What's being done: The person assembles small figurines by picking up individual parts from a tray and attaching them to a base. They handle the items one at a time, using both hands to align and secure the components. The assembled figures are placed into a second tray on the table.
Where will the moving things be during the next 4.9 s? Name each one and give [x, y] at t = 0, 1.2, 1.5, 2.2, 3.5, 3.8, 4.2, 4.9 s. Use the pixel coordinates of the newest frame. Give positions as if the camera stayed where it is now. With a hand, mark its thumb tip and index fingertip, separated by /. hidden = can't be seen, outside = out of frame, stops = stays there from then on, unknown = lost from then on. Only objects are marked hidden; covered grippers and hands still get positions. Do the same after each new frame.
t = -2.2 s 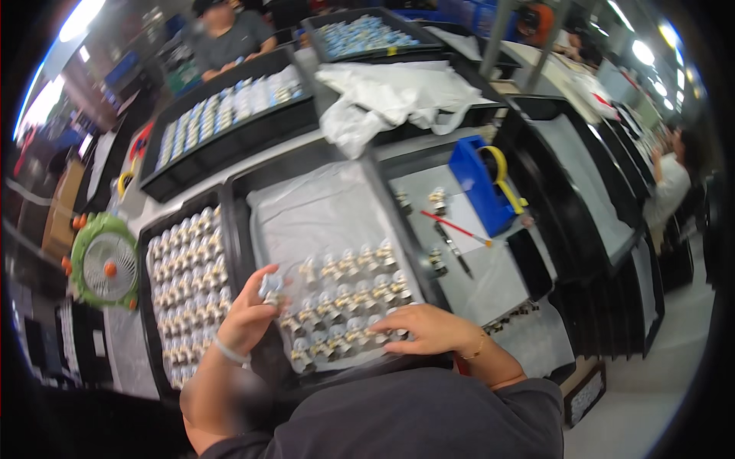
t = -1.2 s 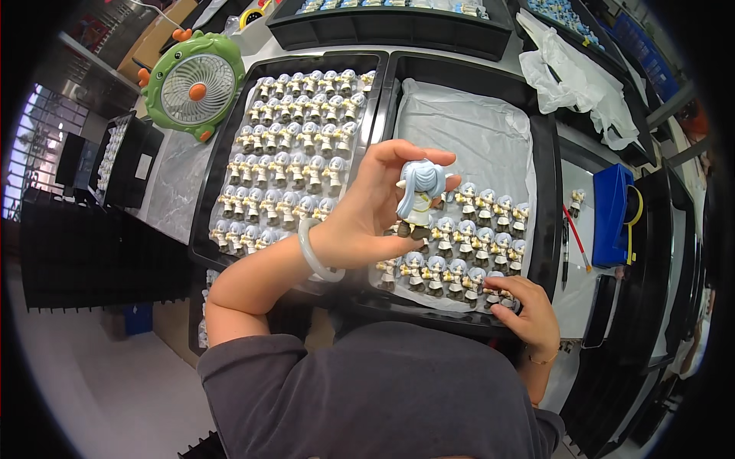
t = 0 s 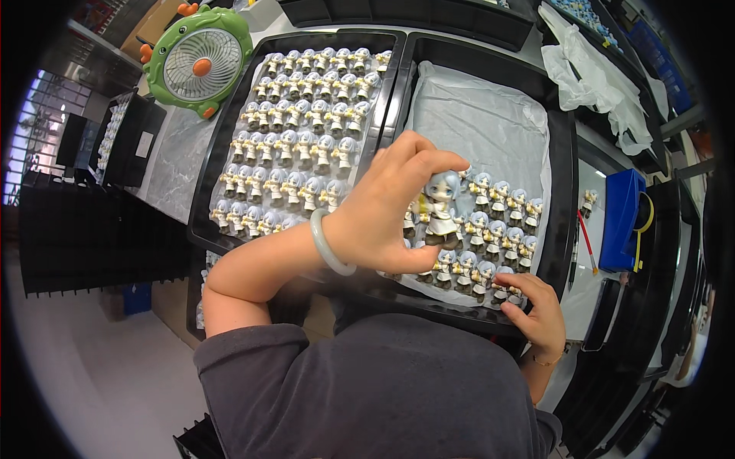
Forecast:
blue-haired figurine in white dress: [442, 209] [320, 153] [307, 234] hidden hidden hidden hidden hidden
blue-haired figurine in white dress: [457, 179] [457, 179] [457, 179] [460, 177] [474, 195] [469, 192] [459, 201] [466, 212]
left hand: [427, 243]/[463, 163] [320, 204]/[332, 124] [298, 253]/[312, 210] [439, 177]/[456, 161] [447, 249]/[483, 147] [443, 246]/[479, 140] [443, 235]/[485, 168] [442, 231]/[484, 177]

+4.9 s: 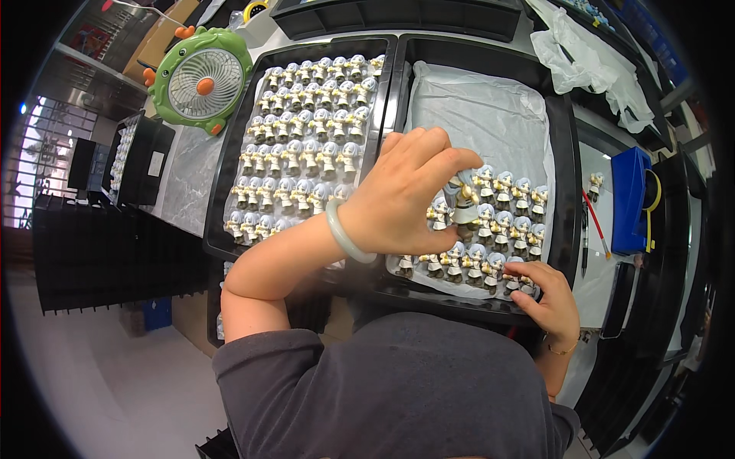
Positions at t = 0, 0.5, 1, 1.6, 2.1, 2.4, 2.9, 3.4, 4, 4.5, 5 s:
blue-haired figurine in white dress: [464, 203] [474, 228] [526, 320] [583, 356] [592, 337] [586, 323] [588, 327] [534, 343] stops
left hand: [444, 224]/[478, 167] [443, 243]/[497, 197] [484, 303]/[530, 303] [382, 204]/[408, 174] [385, 202]/[411, 176] [375, 203]/[400, 176] [375, 201]/[398, 175] [378, 204]/[403, 177] [375, 205]/[398, 178] stops
right hand: [512, 298]/[510, 266] [510, 299]/[508, 266] [490, 327]/[498, 299] [569, 361]/[569, 362] [583, 334]/[584, 340] [583, 317]/[587, 319] [579, 321]/[582, 322] [519, 347]/[526, 346] [548, 329]/[551, 326] [553, 325]/[559, 321] [539, 322]/[543, 320]

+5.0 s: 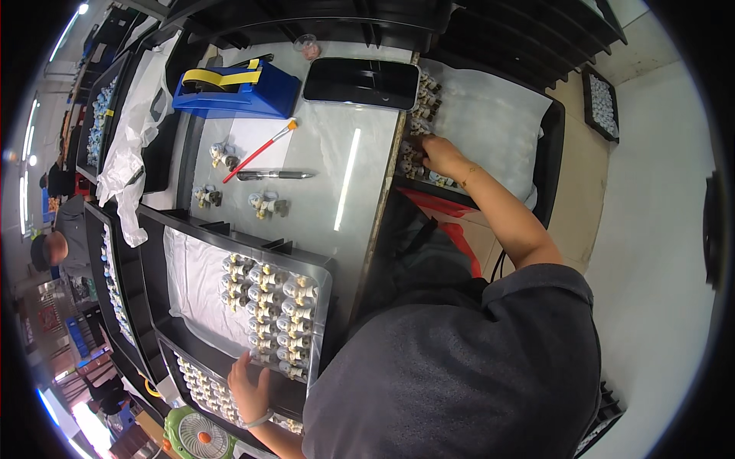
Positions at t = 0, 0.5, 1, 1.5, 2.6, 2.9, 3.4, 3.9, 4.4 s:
blue-haired figurine in white dress: [441, 179] [441, 179] [441, 179] [441, 179] [441, 179] [441, 179] [441, 175] [437, 76] hidden
left hand: [266, 373]/[247, 355] [267, 373]/[247, 354] [267, 373]/[247, 354] [266, 373]/[247, 354] [267, 373]/[248, 356] [268, 371]/[248, 354] [269, 372]/[248, 354] [269, 369]/[249, 353] [257, 335]/[242, 318]
right hand: [425, 157]/[425, 151] [430, 138]/[430, 127] [432, 119]/[429, 108] [432, 124]/[425, 114] [433, 87]/[435, 73] [438, 91]/[433, 81] [457, 182]/[454, 168] [437, 80]/[437, 66] [465, 62]/[462, 51]

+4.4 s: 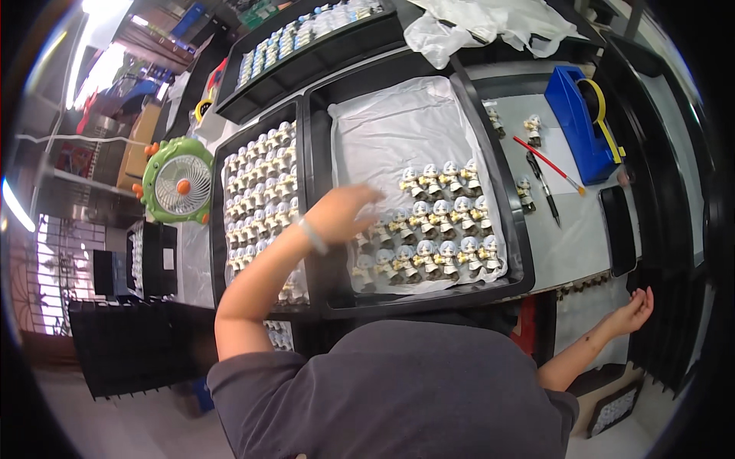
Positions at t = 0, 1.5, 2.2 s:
blue-haired figurine in white dress: [410, 181] [304, 224] [326, 227]
left hand: [378, 218]/[384, 195] [345, 264]/[317, 192] [361, 248]/[337, 189]
right hand: [639, 287]/[645, 281] [466, 285]/[459, 258] [468, 282]/[462, 255]

